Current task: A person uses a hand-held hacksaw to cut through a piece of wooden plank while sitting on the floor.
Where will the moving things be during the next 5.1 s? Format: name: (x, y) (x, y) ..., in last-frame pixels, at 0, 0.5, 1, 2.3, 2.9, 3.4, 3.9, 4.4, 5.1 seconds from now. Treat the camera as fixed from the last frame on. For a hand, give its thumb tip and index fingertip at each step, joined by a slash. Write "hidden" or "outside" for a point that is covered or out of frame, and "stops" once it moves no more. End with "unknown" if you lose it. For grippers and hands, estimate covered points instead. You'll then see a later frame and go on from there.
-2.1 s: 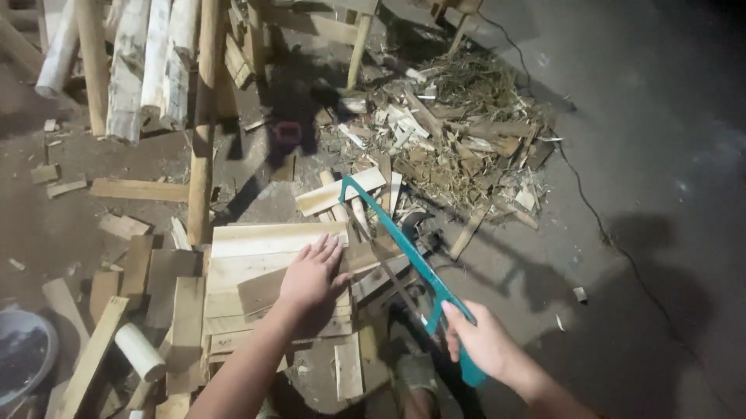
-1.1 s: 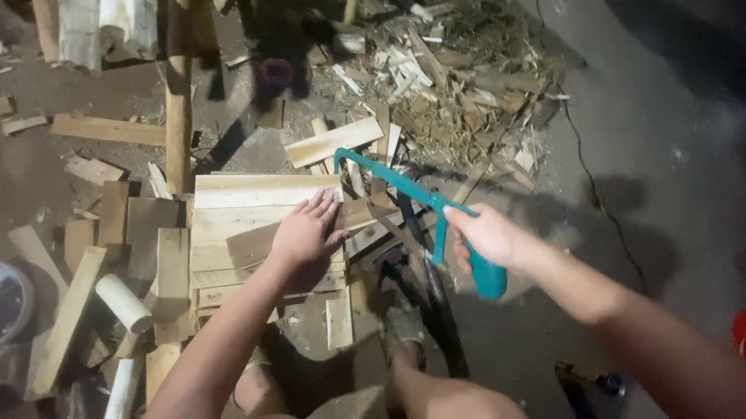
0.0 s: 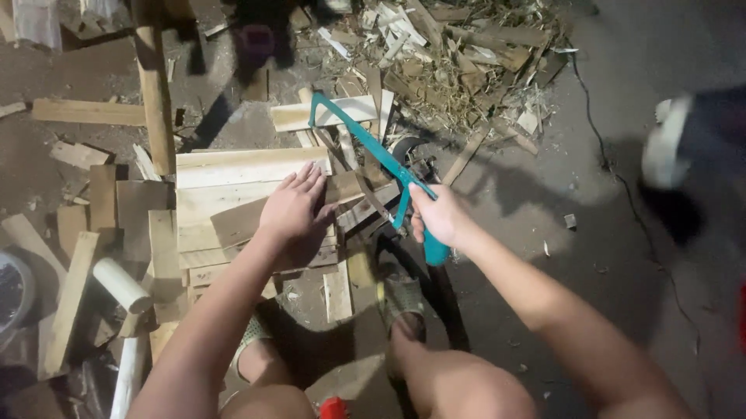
teal hacksaw: (385, 159) (382, 164) (385, 167) (419, 222) (449, 200) (441, 166) (431, 156) (381, 149) (366, 155)
right hand: (412, 187)/(417, 214) (415, 218)/(415, 252) (413, 240)/(407, 273) (478, 302)/(471, 329) (504, 236)/(513, 275) (477, 178)/(493, 216) (455, 153)/(472, 189) (405, 171)/(413, 202) (404, 215)/(406, 243)

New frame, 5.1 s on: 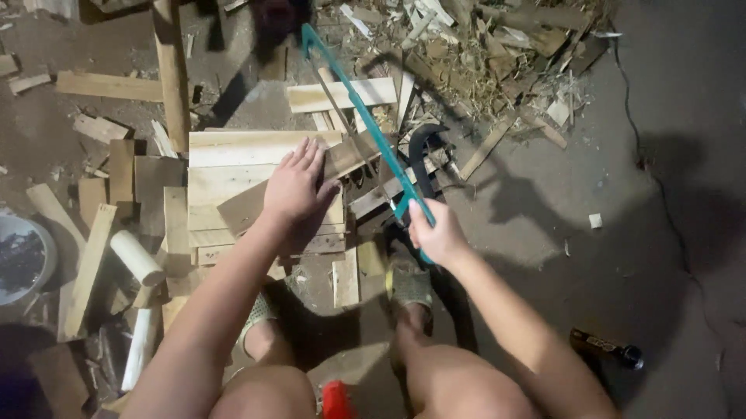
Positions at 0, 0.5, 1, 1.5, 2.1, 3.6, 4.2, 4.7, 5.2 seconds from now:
teal hacksaw: (375, 136) (383, 126) (381, 134) (395, 157) (425, 179) (391, 126) (381, 129) stops
right hand: (412, 201)/(413, 231) (422, 214)/(416, 244) (416, 214)/(412, 238) (438, 232)/(437, 251) (480, 253)/(479, 277) (414, 141)/(425, 172) (405, 148)/(409, 178) (400, 150)/(404, 194) (401, 174)/(405, 216)

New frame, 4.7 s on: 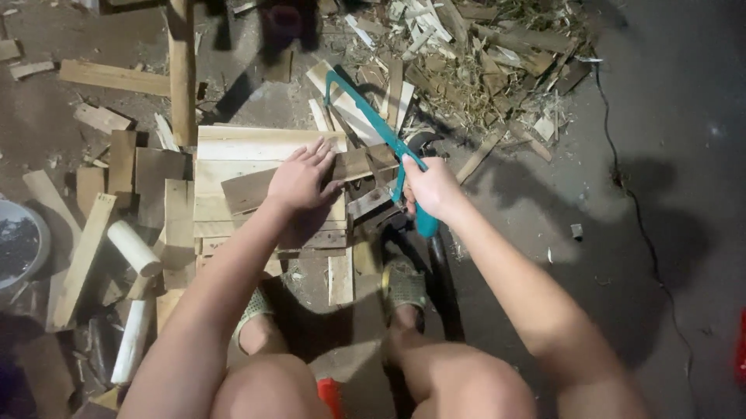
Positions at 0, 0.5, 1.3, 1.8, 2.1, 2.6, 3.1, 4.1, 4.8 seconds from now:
teal hacksaw: (386, 136) (385, 140) (394, 133) (390, 139) (397, 155) (423, 188) (419, 145) (393, 140) (379, 133)
right hand: (405, 158)/(408, 199) (405, 181)/(408, 220) (421, 211)/(412, 239) (414, 203)/(411, 230) (422, 219)/(419, 248) (463, 247)/(459, 279) (450, 158)/(462, 192) (412, 161)/(412, 191) (406, 223)/(402, 249)

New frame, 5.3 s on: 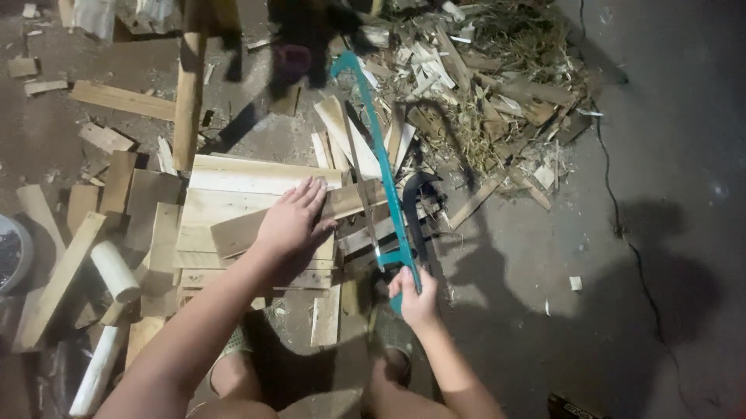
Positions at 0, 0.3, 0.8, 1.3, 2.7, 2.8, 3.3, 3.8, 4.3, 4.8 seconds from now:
teal hacksaw: (388, 182) (392, 164) (405, 155) (397, 160) (380, 168) (386, 166) (393, 170) (392, 200) (411, 222) (423, 208)
right hand: (408, 267)/(397, 292) (411, 267)/(401, 290) (416, 253)/(410, 278) (412, 254)/(404, 276) (410, 256)/(404, 282) (410, 256)/(403, 281) (414, 258)/(406, 279) (409, 291)/(411, 311) (459, 321)/(461, 338) (454, 250)/(466, 286)

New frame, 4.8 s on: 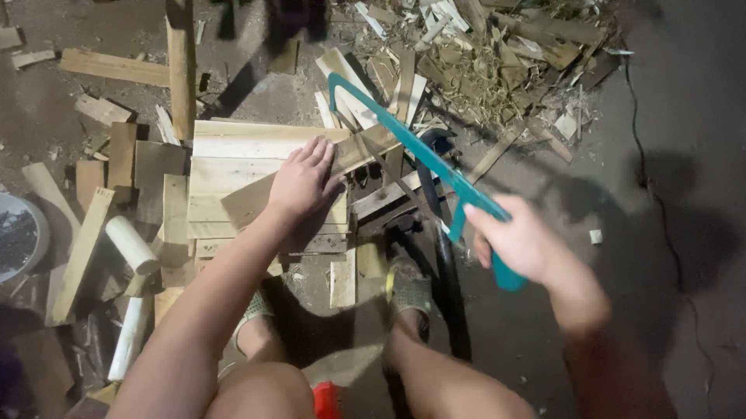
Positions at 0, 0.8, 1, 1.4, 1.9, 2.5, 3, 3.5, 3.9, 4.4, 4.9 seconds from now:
teal hacksaw: (434, 165) (403, 119) (398, 116) (403, 126) (399, 131) (377, 126) (401, 151) (419, 181) (445, 198) (447, 136) (432, 114)
right hand: (466, 209)/(480, 245) (419, 139)/(430, 158) (410, 135)/(422, 148) (426, 144)/(437, 167) (424, 155)/(431, 182) (412, 217)/(413, 244) (433, 229)/(433, 259) (458, 257)/(455, 277) (498, 271)/(499, 300) (484, 153)/(503, 183) (458, 119)/(475, 147)

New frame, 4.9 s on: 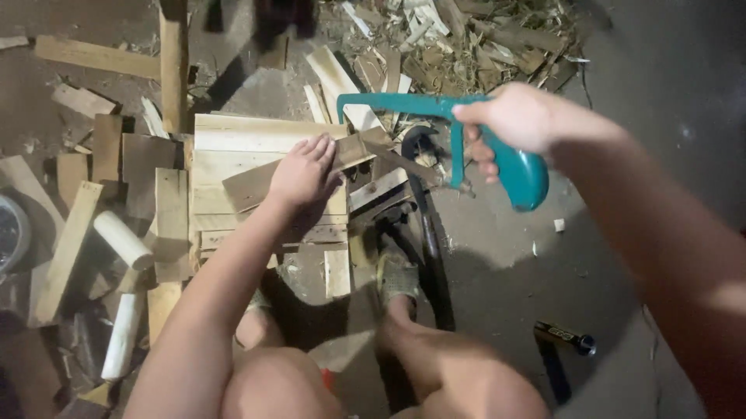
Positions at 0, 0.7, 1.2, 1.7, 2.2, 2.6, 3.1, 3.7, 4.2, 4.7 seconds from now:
teal hacksaw: (438, 108) (442, 112) (440, 136) (432, 168) (414, 167) (425, 154) (442, 95) (429, 138) (416, 178) (425, 180)
thin brown wooden plank: (308, 168) (308, 166) (306, 163) (306, 160) (300, 150) (302, 152) (297, 156) (299, 159) stops
left hand: (340, 177)/(333, 139) (338, 174)/(333, 139) (334, 171)/(328, 136) (336, 171)/(332, 136) (334, 160)/(326, 125) (333, 156)/(323, 123) (331, 162)/(317, 130) (327, 169)/(321, 131) (324, 174)/(304, 154) (319, 159)/(310, 148)
right hand: (463, 113)/(479, 139) (458, 118)/(468, 141) (463, 151)/(476, 179) (462, 204)/(468, 237) (451, 232)/(456, 277) (462, 197)/(471, 237) (461, 100)/(477, 128) (459, 168)/(466, 201) (463, 258)/(460, 275) (466, 258)/(464, 280)

